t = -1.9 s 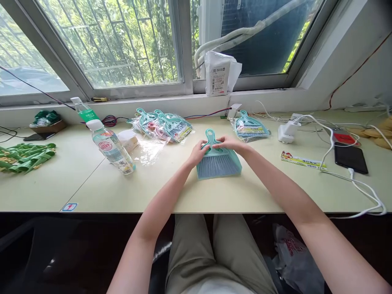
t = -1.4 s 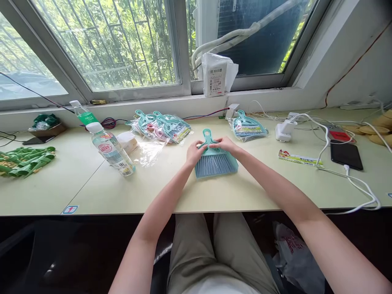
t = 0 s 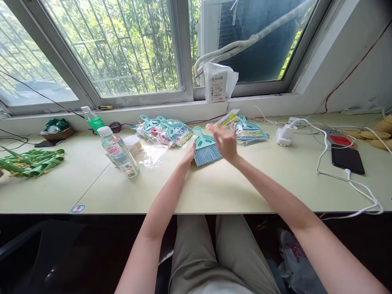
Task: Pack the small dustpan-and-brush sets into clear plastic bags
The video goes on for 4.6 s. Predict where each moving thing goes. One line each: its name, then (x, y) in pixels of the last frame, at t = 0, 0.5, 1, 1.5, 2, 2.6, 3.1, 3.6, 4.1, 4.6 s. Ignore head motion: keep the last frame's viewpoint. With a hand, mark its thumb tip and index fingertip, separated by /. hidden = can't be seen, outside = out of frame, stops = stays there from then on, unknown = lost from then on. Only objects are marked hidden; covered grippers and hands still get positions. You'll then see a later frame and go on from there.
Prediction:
teal dustpan-and-brush set: (206, 148) (202, 140) (207, 137) (214, 137) (217, 137) (221, 134) (212, 147) (209, 144) (211, 136) (212, 135)
colorful paper label: (227, 121) (209, 147) (214, 147) (221, 141) (224, 141) (229, 137) (221, 147) (215, 147) (219, 141) (221, 140)
clear plastic bag: (153, 157) (153, 157) (153, 157) (148, 155) (154, 139) (180, 153) (173, 149) (186, 136) (204, 124) (207, 127)
left hand: (195, 141)/(200, 146) (200, 145)/(195, 141) (205, 143)/(200, 138) (164, 152)/(161, 150) (162, 139)/(167, 139) (191, 150)/(186, 145) (180, 148)/(183, 146) (199, 141)/(200, 137) (198, 136)/(199, 134) (199, 135)/(202, 133)
right hand: (221, 133)/(216, 123) (201, 156)/(196, 148) (209, 146)/(211, 142) (217, 144)/(221, 141) (221, 143)/(225, 140) (224, 141)/(229, 138) (219, 151)/(221, 145) (209, 149)/(212, 145) (213, 143)/(216, 141) (214, 143)/(217, 141)

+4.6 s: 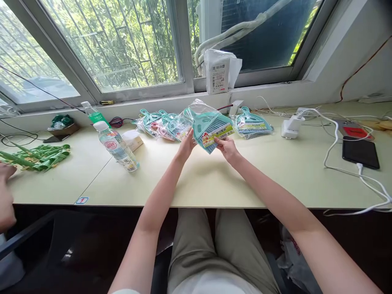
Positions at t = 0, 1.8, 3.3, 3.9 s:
teal dustpan-and-brush set: (211, 129) (208, 125) (210, 139) (205, 138)
colorful paper label: (217, 135) (217, 132) (215, 146) (211, 143)
clear plastic bag: (203, 121) (211, 118) (207, 140) (204, 139)
left hand: (197, 130)/(200, 127) (199, 129)/(207, 128) (221, 150)/(223, 140) (207, 148)/(204, 142)
right hand: (213, 137)/(217, 135) (210, 143)/(211, 136) (209, 145)/(213, 146) (219, 145)/(218, 146)

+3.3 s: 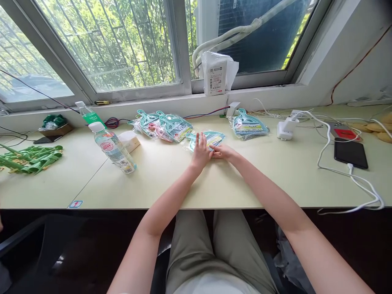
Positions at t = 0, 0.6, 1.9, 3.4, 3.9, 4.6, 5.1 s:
teal dustpan-and-brush set: (208, 140) (203, 139) (207, 145) (239, 123) (253, 125) stops
colorful paper label: (213, 147) (209, 144) (211, 149) (243, 126) (254, 131) stops
clear plastic bag: (206, 141) (202, 140) (206, 145) (239, 121) (253, 125) stops
teal dustpan: (176, 128) (176, 128) (176, 128) (176, 128) (176, 128) (186, 137) (204, 132)
small teal brush with blue bristles: (177, 128) (177, 128) (177, 128) (177, 128) (177, 128) (188, 138) (203, 132)
colorful paper label: (183, 134) (183, 134) (183, 134) (183, 134) (183, 134) (196, 139) (212, 141)
clear plastic bag: (177, 129) (177, 129) (177, 129) (177, 129) (177, 129) (188, 138) (205, 133)
left hand: (219, 151)/(220, 141) (205, 149)/(202, 143) (207, 154)/(202, 154) (194, 136)/(193, 130) (171, 143)/(169, 139) (182, 137)/(185, 145) (192, 140)/(192, 138)
right hand: (207, 147)/(211, 147) (216, 146)/(216, 147) (216, 142)/(219, 144) (250, 123)/(248, 117) (237, 122)/(232, 112) (193, 147)/(190, 146) (221, 138)/(220, 138)

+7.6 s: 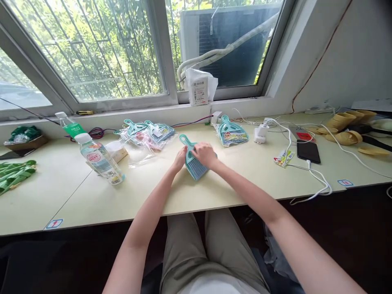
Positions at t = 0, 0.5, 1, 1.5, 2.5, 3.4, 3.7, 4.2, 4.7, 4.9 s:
teal dustpan: (197, 161) (187, 155) (185, 160) (205, 164) (203, 158) (195, 152) (196, 153) (186, 150) (185, 150) (191, 149)
small teal brush with blue bristles: (195, 163) (219, 149) (222, 162) (201, 166) (200, 159) (195, 153) (196, 153) (187, 151) (186, 151) (190, 149)
colorful paper label: (284, 158) (284, 158) (284, 158) (284, 158) (284, 158) (233, 174) (203, 185) (198, 187) (196, 182) (198, 150)
left hand: (187, 144)/(190, 150) (176, 148)/(177, 153) (171, 153)/(171, 156) (187, 157)/(190, 161) (193, 150)/(194, 149) (191, 154)/(190, 151) (191, 154)/(191, 150) (183, 152)/(181, 148) (182, 151)/(180, 148) (189, 150)/(188, 149)
right hand: (194, 149)/(196, 151) (212, 135)/(212, 140) (214, 154)/(218, 152) (193, 157)/(196, 158) (196, 149)/(199, 150) (231, 173)/(227, 161) (221, 175)/(214, 166) (191, 191)/(187, 188) (185, 177)/(179, 172) (196, 146)/(200, 147)

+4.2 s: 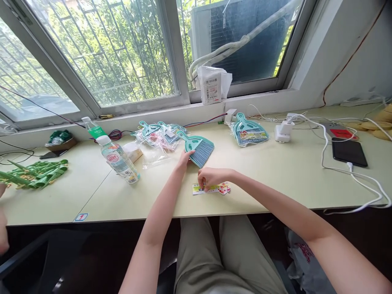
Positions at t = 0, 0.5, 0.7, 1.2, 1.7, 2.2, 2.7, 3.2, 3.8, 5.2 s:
teal dustpan: (198, 149) (198, 150) (204, 149) (205, 145) (208, 148) (205, 146) (202, 152) (207, 150) (206, 144) (204, 148)
small teal brush with blue bristles: (199, 150) (199, 151) (203, 148) (205, 144) (207, 148) (205, 146) (202, 152) (207, 150) (206, 144) (204, 148)
colorful paper label: (211, 189) (209, 183) (211, 150) (210, 150) (210, 150) (210, 148) (208, 152) (210, 152) (211, 148) (206, 151)
clear plastic bag: (158, 153) (158, 153) (158, 153) (158, 153) (160, 147) (170, 140) (169, 142) (178, 139) (195, 131) (204, 147)
left hand: (195, 151)/(193, 148) (194, 151)/(192, 147) (202, 149)/(201, 148) (206, 154)/(202, 147) (170, 150)/(159, 143) (180, 146)/(182, 144) (171, 146)/(174, 143) (182, 145)/(186, 141) (189, 139)/(191, 138) (194, 148)/(199, 149)
right hand: (205, 193)/(200, 189) (198, 178)/(192, 173) (210, 145)/(213, 146) (215, 145)/(222, 143) (212, 152)/(214, 150) (210, 150)/(211, 147) (209, 154)/(209, 150) (211, 153)/(212, 150) (209, 149)/(213, 147) (220, 144)/(217, 146)

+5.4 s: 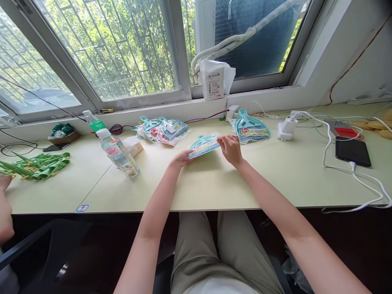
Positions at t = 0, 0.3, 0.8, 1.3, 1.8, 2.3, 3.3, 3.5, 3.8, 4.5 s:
teal dustpan: (205, 145) (208, 145) (247, 117) (258, 138) stops
small teal brush with blue bristles: (205, 145) (208, 145) (247, 117) (258, 138) stops
colorful paper label: (206, 148) (210, 150) (247, 123) (265, 145) stops
clear plastic bag: (205, 144) (208, 145) (246, 117) (259, 139) stops
teal dustpan-and-brush set with label: (175, 129) (175, 129) (175, 129) (175, 129) (172, 130) (193, 143) (203, 139) (197, 146) (208, 146) (197, 150)
clear plastic bag: (175, 130) (175, 130) (175, 130) (175, 130) (172, 130) (192, 143) (201, 136) (178, 129) (157, 138) (153, 154)
left hand: (197, 151)/(197, 148) (203, 149)/(196, 142) (183, 144)/(184, 144) (169, 147)/(171, 145) (162, 148)/(164, 146) (193, 147)/(192, 147) (187, 138)/(194, 142) (165, 141)/(169, 137) (158, 145)/(149, 140) (182, 140)/(167, 134)
right hand: (219, 140)/(216, 143) (216, 144)/(219, 136) (258, 118)/(260, 118) (184, 142)/(181, 141) (171, 140)/(170, 139) (193, 153)/(193, 153) (209, 143)/(213, 139) (206, 147)/(209, 142) (214, 146)/(217, 142) (203, 148)/(204, 144)

